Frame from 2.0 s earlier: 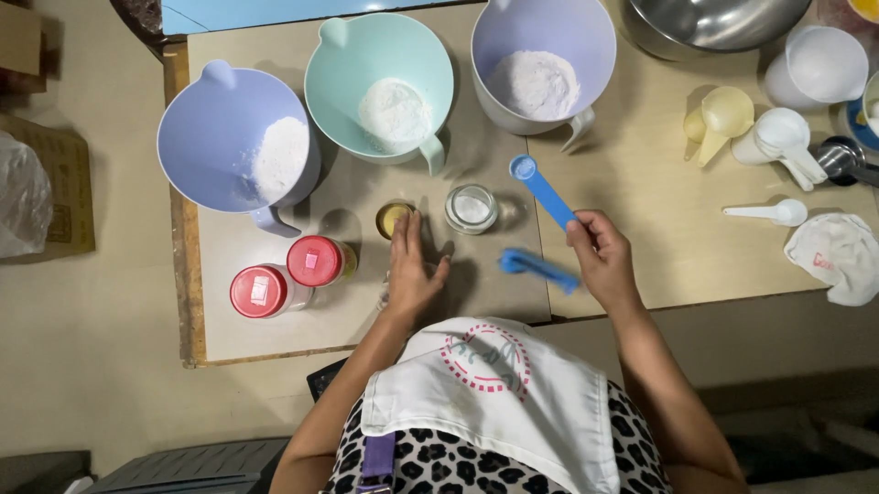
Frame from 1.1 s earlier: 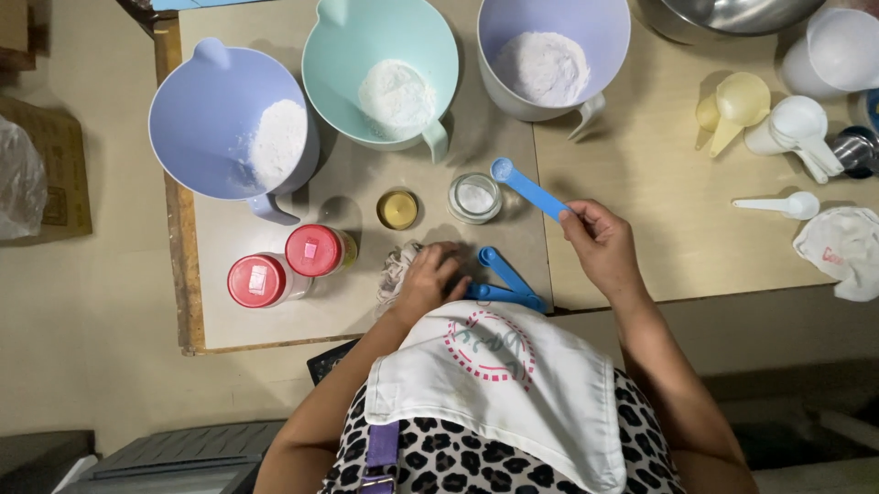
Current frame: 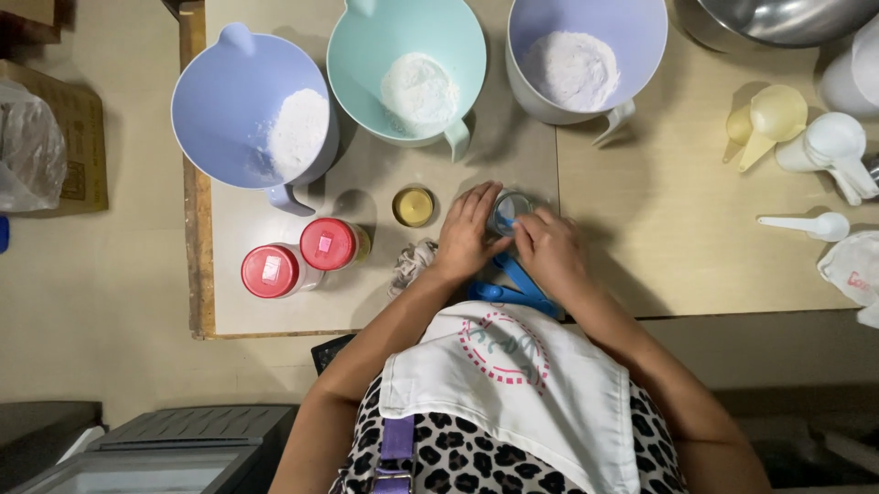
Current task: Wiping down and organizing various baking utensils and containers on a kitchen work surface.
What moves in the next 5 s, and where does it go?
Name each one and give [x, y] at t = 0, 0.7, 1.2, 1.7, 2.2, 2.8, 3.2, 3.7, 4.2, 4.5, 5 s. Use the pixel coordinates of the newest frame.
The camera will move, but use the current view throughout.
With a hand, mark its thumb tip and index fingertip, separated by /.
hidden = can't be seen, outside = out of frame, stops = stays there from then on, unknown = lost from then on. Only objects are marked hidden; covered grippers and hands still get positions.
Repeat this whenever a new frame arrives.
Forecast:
single blue measuring spoon: [514, 224] [528, 208] [536, 217] [540, 213] [542, 210] [627, 75] [607, 85] [596, 149] [551, 195] stops
gold jar lid: [413, 206] [413, 206] [413, 206] [413, 206] [413, 206] [413, 206] [413, 206] [413, 206] [454, 210] [480, 209] [476, 222]
small glass jar of white powder: [510, 211] [502, 203] [515, 205] [509, 204] [503, 201] [496, 199] [495, 200] [493, 200] [494, 200] [496, 218] [495, 232]
left hand: [510, 240]/[500, 183] [509, 231]/[491, 174] [514, 233]/[505, 177] [510, 233]/[497, 176] [510, 228]/[491, 172] [504, 226]/[480, 171] [503, 227]/[480, 172] [455, 228]/[432, 169] [456, 238]/[451, 176] [489, 236]/[486, 184] [475, 249]/[498, 200]
right hand: [514, 222]/[519, 222] [564, 213]/[557, 214] [568, 221]/[560, 225] [575, 222]/[569, 226] [577, 220]/[571, 223] [656, 98]/[650, 96] [629, 123]/[626, 106] [633, 170]/[628, 173] [498, 237]/[521, 175] [482, 238]/[492, 188] [477, 249]/[490, 194]

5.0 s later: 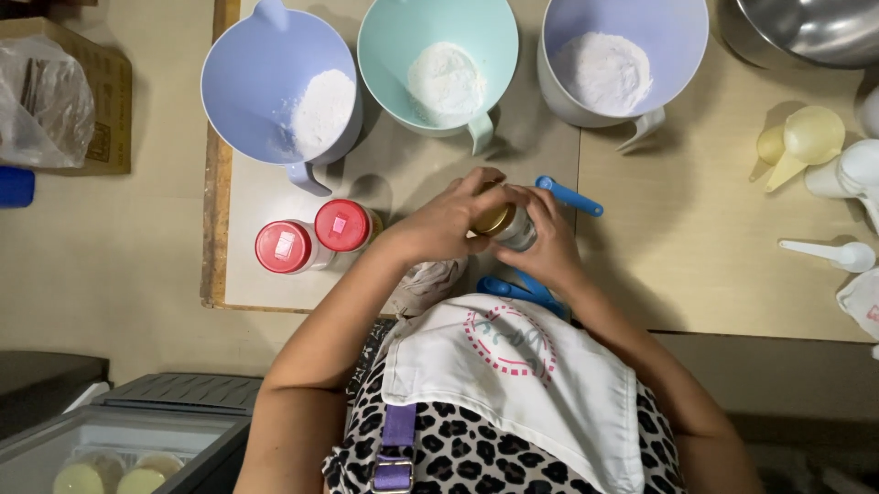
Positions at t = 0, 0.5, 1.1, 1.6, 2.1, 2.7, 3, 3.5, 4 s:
ring set of blue measuring spoons: [521, 288] [521, 288] [523, 285] [522, 258] [560, 250] [592, 254] [534, 251] [530, 249] [514, 240]
gold jar lid: [493, 217] [452, 185] [428, 204] stops
small glass jar of white powder: [511, 228] [499, 197] stops
left hand: [489, 243]/[517, 197] [469, 174]/[443, 172] [453, 254]/[445, 218] [469, 286]/[471, 273] [488, 261]/[487, 249] [517, 238]/[527, 215] [540, 254]/[525, 206] [533, 252]/[520, 212] [521, 261]/[506, 219]
right hand: [490, 244]/[509, 190] [487, 228]/[513, 174] [539, 312]/[531, 287] [534, 276]/[543, 263] [572, 247]/[557, 244] [635, 245]/[608, 243] [575, 272]/[557, 268] [541, 273]/[555, 255] [528, 260]/[547, 242]

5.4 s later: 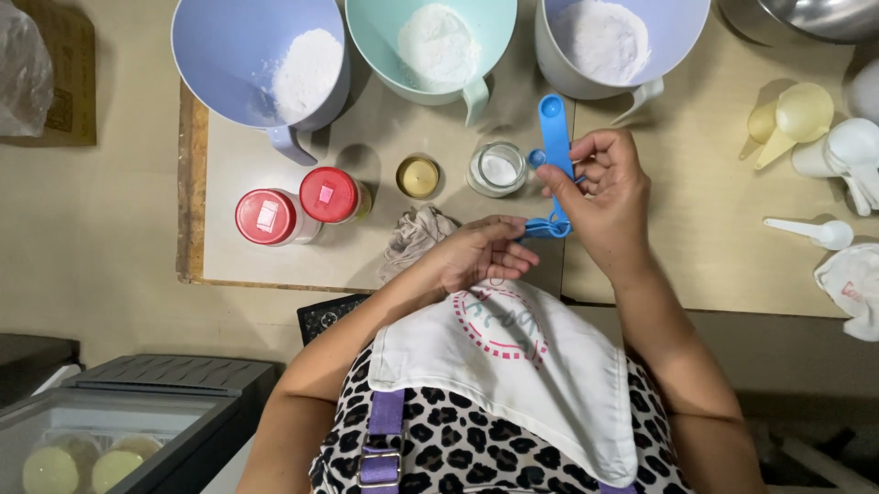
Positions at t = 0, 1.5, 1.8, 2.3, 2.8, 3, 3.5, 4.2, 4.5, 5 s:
ring set of blue measuring spoons: [552, 185] [589, 201] [527, 183] [550, 196] [549, 64] [549, 39] [544, 155] [553, 192] [550, 182] [513, 136]
left hand: [521, 228]/[527, 224] [504, 212]/[500, 158] [495, 203]/[478, 148] [498, 201]/[469, 137] [497, 199]/[475, 145] [498, 199]/[476, 145] [496, 199]/[478, 141] [499, 205]/[489, 147] [499, 201]/[483, 145] [490, 210]/[457, 136]
right hand: [546, 167]/[578, 157] [518, 186]/[524, 199] [530, 186]/[533, 183] [549, 183]/[544, 190] [512, 36]/[514, 49] [504, 39]/[484, 22] [546, 158]/[549, 155] [527, 189]/[525, 184] [558, 181]/[554, 178] [514, 108]/[513, 111]

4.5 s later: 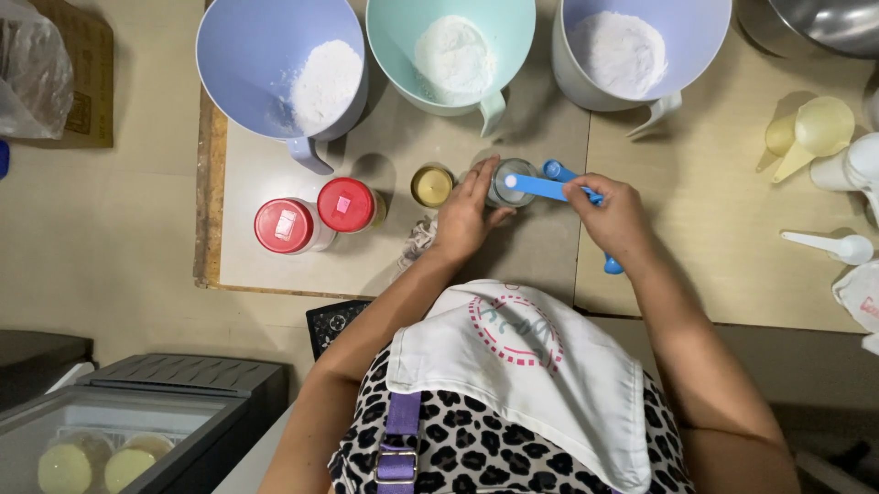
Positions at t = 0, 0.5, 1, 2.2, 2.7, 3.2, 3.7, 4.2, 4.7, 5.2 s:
single blue measuring spoon: [566, 174] [566, 174] [566, 174] [566, 174] [566, 174] [566, 174] [566, 174] [572, 178] [576, 211] [572, 269]
ring set of blue measuring spoons: [566, 195] [536, 151] [377, 10] [582, 222] [609, 240] stops
gold jar lid: [433, 187] [433, 187] [430, 183] [516, 181] [497, 175] [505, 219] [434, 175] [438, 182] stops
small glass jar of white powder: [514, 182] [501, 182] [501, 182] hidden [512, 190] [525, 261] [441, 183] stops
beige wiping cloth: [419, 239] [419, 239] [419, 239] [419, 239] [419, 239] [419, 239] [443, 258] [483, 251] [493, 241] [533, 256]
left hand: [512, 211]/[497, 156] [504, 220]/[472, 147] [453, 217]/[419, 163] [520, 209]/[525, 150] [520, 200]/[514, 151] [526, 258]/[546, 172] [442, 270]/[434, 252] [474, 251]/[479, 237] [484, 222]/[495, 218] [539, 257]/[539, 248]
right hand: [572, 192]/[568, 189] [530, 122]/[529, 124] [338, 43]/[333, 48] [565, 218]/[570, 208] [494, 222]/[511, 169] [535, 271]/[497, 226] [432, 214]/[453, 153] [581, 188]/[592, 175] [588, 239]/[593, 233] [591, 276]/[578, 273]

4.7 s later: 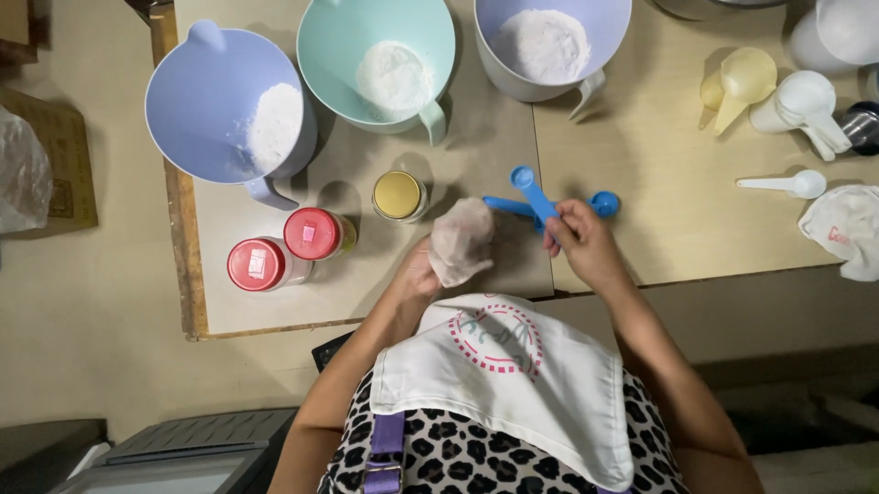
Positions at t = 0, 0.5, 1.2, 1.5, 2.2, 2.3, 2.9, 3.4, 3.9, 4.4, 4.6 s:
single blue measuring spoon: [536, 198] [534, 252] [531, 255] [582, 204] [622, 155] stops
ring set of blue measuring spoons: [556, 210] [556, 210] [556, 210] [556, 210] [559, 211] [553, 212] [523, 223] [615, 249] [597, 193] [568, 199] [536, 209]
beige wiping cloth: [461, 240] [494, 244] [490, 239] [470, 231] [430, 253] [438, 246] [475, 231] [485, 242] [476, 242] [479, 234] [480, 234]
left hand: [451, 224]/[461, 218] [500, 246]/[500, 237] [492, 252]/[486, 230] [455, 224]/[471, 223] [439, 243]/[445, 238] [444, 242]/[448, 237] [473, 224]/[476, 210] [489, 227]/[487, 224] [470, 221]/[482, 215] [480, 220]/[488, 208] [492, 219]/[498, 204]
right hand: [550, 221]/[553, 215] [550, 254]/[539, 253] [540, 260]/[537, 255] [603, 233]/[603, 225] [521, 220]/[525, 204] [525, 215]/[527, 206] [526, 223]/[523, 221] [528, 241]/[530, 236] [609, 171]/[606, 188] [605, 175]/[579, 205] [560, 203]/[538, 217]

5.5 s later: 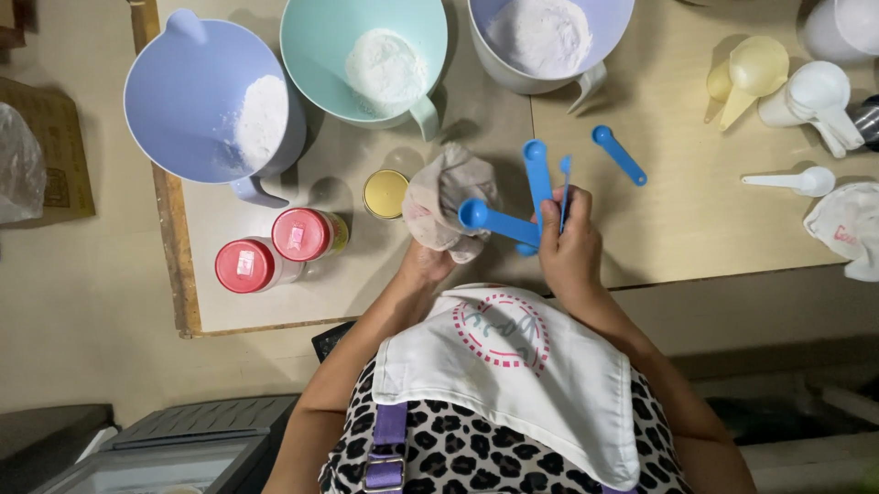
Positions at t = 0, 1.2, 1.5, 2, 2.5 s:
ring set of blue measuring spoons: [529, 210] [647, 218] [667, 206] [729, 140] [648, 150]
beige wiping cloth: [449, 202] [456, 217] [456, 222] [467, 242] [484, 256]
left hand: [488, 224]/[490, 197] [454, 208]/[463, 209] [450, 216]/[461, 218] [460, 232]/[471, 234] [474, 249]/[489, 251]
right hand: [549, 202]/[558, 198] [627, 197]/[635, 196] [656, 176]/[665, 172] [758, 118]/[741, 126] [666, 147]/[678, 157]

